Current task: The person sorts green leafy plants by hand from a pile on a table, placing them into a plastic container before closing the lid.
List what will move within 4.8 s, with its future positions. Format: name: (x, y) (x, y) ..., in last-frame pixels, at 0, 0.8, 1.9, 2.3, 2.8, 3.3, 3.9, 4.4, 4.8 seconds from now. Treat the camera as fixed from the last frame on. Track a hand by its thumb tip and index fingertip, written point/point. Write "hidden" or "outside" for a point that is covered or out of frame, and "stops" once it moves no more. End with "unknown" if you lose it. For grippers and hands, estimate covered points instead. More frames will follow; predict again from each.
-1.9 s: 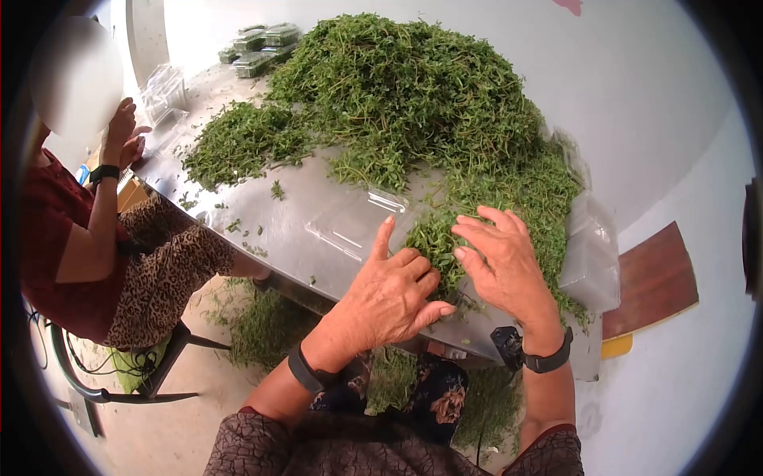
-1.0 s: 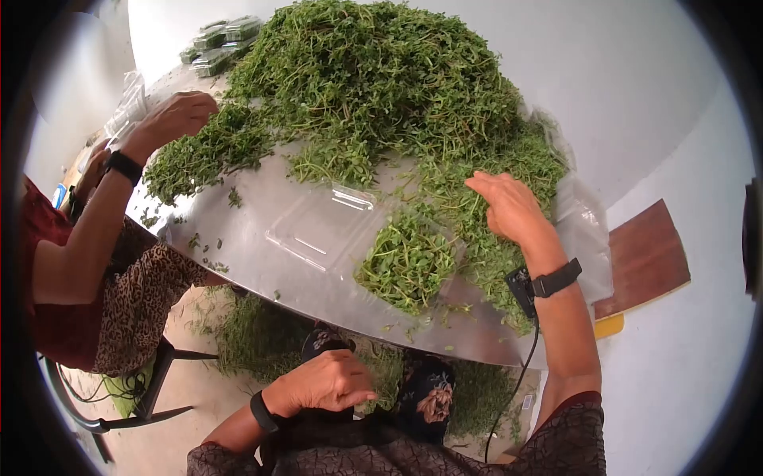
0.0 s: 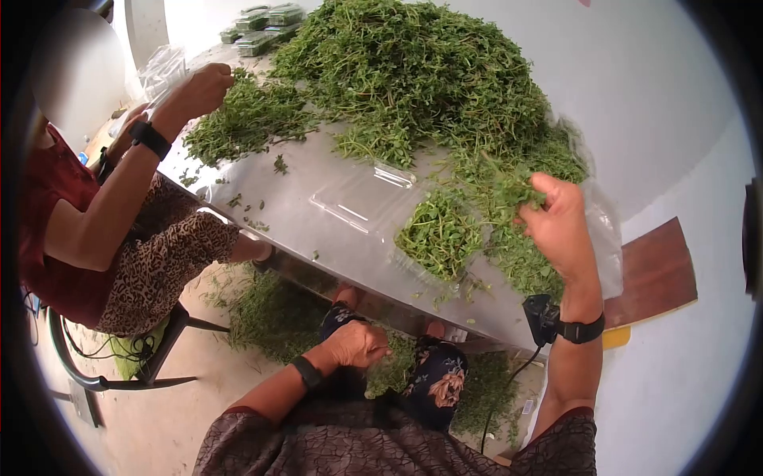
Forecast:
handful of green leafy sprigs: (515, 195) (439, 224) hidden hidden hidden hidden hidden hidden hidden
left hand: (387, 352)/(375, 350) (387, 350)/(377, 348) (388, 352)/(377, 348) (387, 352)/(374, 347) (384, 352)/(376, 351) (386, 272)/(394, 252) (427, 269)/(425, 252) (435, 271)/(443, 246) (444, 269)/(440, 251)
right hand: (516, 205)/(510, 197) (466, 248)/(456, 223) (396, 247)/(399, 223) (393, 232)/(393, 226) (454, 174)/(442, 180) (452, 217)/(444, 217) (494, 225)/(488, 215) (497, 237)/(492, 222) (477, 241)/(469, 228)

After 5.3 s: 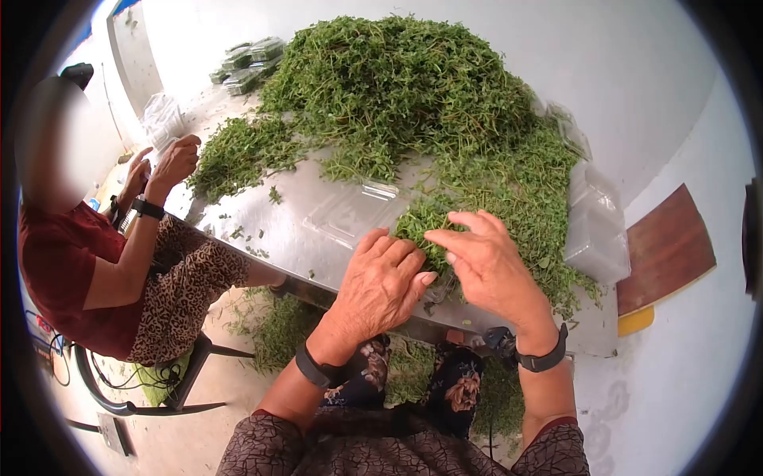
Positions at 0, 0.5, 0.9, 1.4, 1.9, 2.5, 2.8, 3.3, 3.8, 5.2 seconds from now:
left hand: (428, 275)/(422, 258) (423, 277)/(420, 254) (338, 267)/(345, 245) (312, 261)/(309, 231) (308, 254)/(302, 227) (311, 246)/(305, 218) (386, 264)/(396, 233) (443, 265)/(439, 236) (444, 260)/(439, 224) (299, 243)/(302, 225)
right hand: (455, 254)/(437, 232) (456, 247)/(440, 228) (480, 256)/(472, 226) (458, 243)/(452, 215) (468, 228)/(466, 199) (471, 222)/(465, 198) (465, 217)/(452, 199) (462, 215)/(467, 220) (459, 226)/(459, 223) (418, 291)/(420, 264)

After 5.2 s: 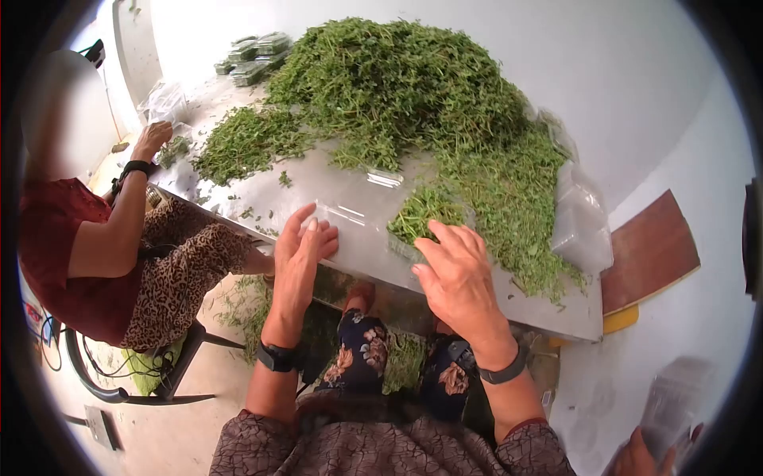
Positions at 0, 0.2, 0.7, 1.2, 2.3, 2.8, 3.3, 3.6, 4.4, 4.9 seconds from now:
clear plastic clamshell container: (393, 212) (391, 208) (384, 212) (423, 212) (428, 225) (422, 236) (415, 233) (416, 230) (410, 225) (397, 238)
left hand: (313, 220)/(313, 206) (320, 219)/(317, 200) (297, 223)/(299, 194) (395, 229)/(386, 191) (389, 215)/(365, 192) (394, 243)/(381, 210) (385, 224)/(370, 200) (375, 215)/(372, 203) (354, 216)/(355, 204) (348, 213)/(348, 208)
right hand: (423, 266)/(425, 240) (433, 268)/(428, 252) (456, 268)/(446, 258) (465, 259)/(457, 247) (470, 243)/(464, 238) (474, 238)/(473, 233) (462, 235)/(458, 237) (466, 234)/(458, 237) (503, 199)/(504, 198) (495, 200)/(494, 188)

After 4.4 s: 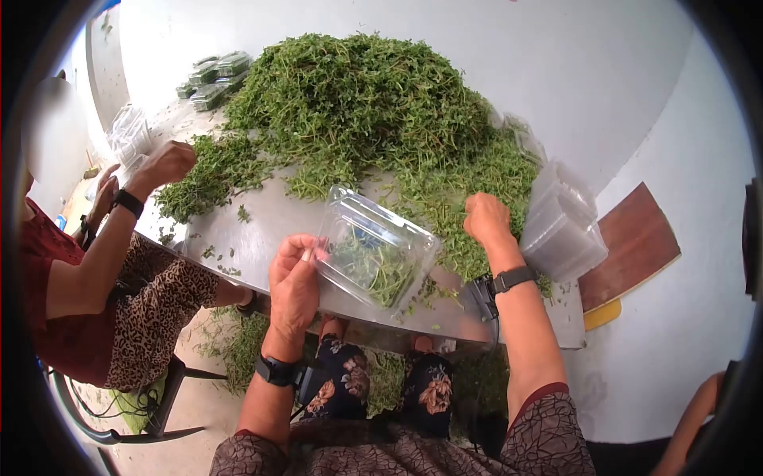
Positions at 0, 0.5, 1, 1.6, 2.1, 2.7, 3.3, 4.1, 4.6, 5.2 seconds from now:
clear plastic clamshell container: (374, 253) (361, 267) (364, 271) (369, 270) (361, 268) (364, 269) (366, 265) (367, 267) (364, 262) (371, 267)
small green leafy sprig: hidden (463, 212) (454, 206) (406, 256) hidden hidden hidden hidden hidden hidden
right hand: (471, 215)/(472, 214) (463, 218)/(461, 205) (458, 208)/(457, 201) (443, 253)/(439, 240) (411, 290)/(410, 271) (434, 299)/(430, 274) (424, 284)/(427, 254) (428, 297)/(430, 263) (399, 297)/(407, 271) (432, 313)/(431, 286)

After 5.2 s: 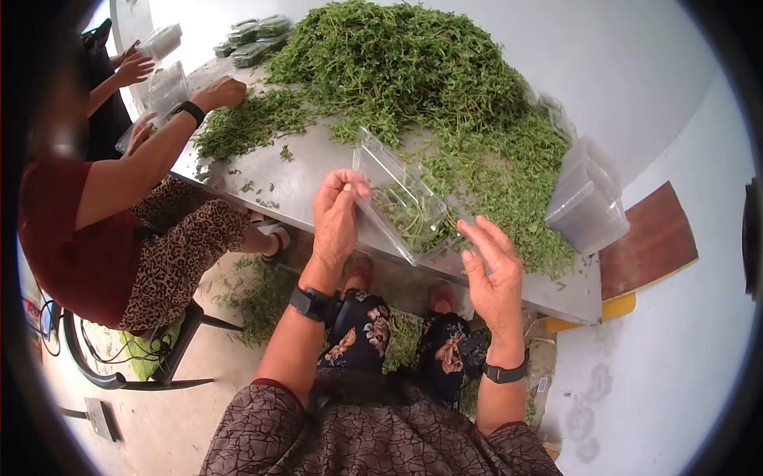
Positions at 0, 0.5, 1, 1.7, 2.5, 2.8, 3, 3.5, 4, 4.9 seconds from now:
clear plastic clamshell container: (409, 207) (409, 207) (407, 205) (415, 216) (405, 298) (396, 318) (398, 328) (402, 353) (394, 370) (395, 382)
left hand: (355, 189)/(358, 181) (354, 189)/(360, 182) (353, 190)/(360, 184) (349, 201)/(370, 209) (353, 261)/(362, 254) (342, 288)/(345, 279) (341, 303)/(347, 304) (336, 327)/(335, 304) (331, 342)/(337, 334) (316, 383)/(315, 362)
right hand: (464, 253)/(466, 225) (463, 246)/(466, 223) (463, 238)/(467, 215) (463, 221)/(460, 223) (463, 287)/(455, 286) (456, 312)/(451, 306) (458, 320)/(453, 314) (470, 353)/(469, 336) (460, 366)/(463, 357) (449, 404)/(470, 383)

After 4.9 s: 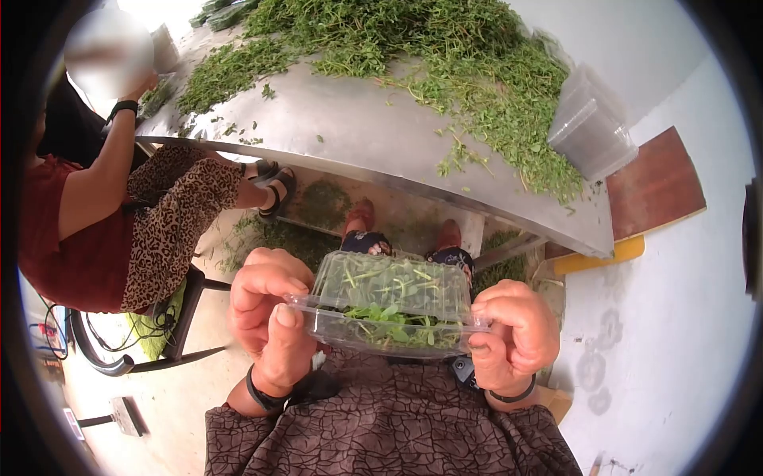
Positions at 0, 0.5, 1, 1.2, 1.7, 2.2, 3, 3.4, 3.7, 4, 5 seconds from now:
clear plastic clamshell container: (389, 305) (385, 308) (381, 313) (387, 316) (386, 322) (389, 304) (387, 310) (380, 305) (377, 302) (384, 266) (378, 215)
left hand: (292, 310)/(294, 288) (291, 325)/(292, 298) (305, 311)/(306, 293) (308, 315)/(309, 303) (307, 321)/(306, 313) (307, 272)/(328, 246) (312, 333)/(301, 314) (312, 335)/(297, 324) (311, 328)/(297, 320) (315, 259)/(314, 231) (313, 222)/(358, 191)
right hand: (456, 333)/(480, 304) (451, 338)/(474, 312) (468, 330)/(484, 308) (473, 333)/(490, 313) (477, 333)/(488, 321) (496, 285)/(496, 294) (501, 329)/(507, 308) (489, 340)/(504, 307) (483, 333)/(499, 302) (467, 269)/(474, 267) (463, 299)/(483, 229)

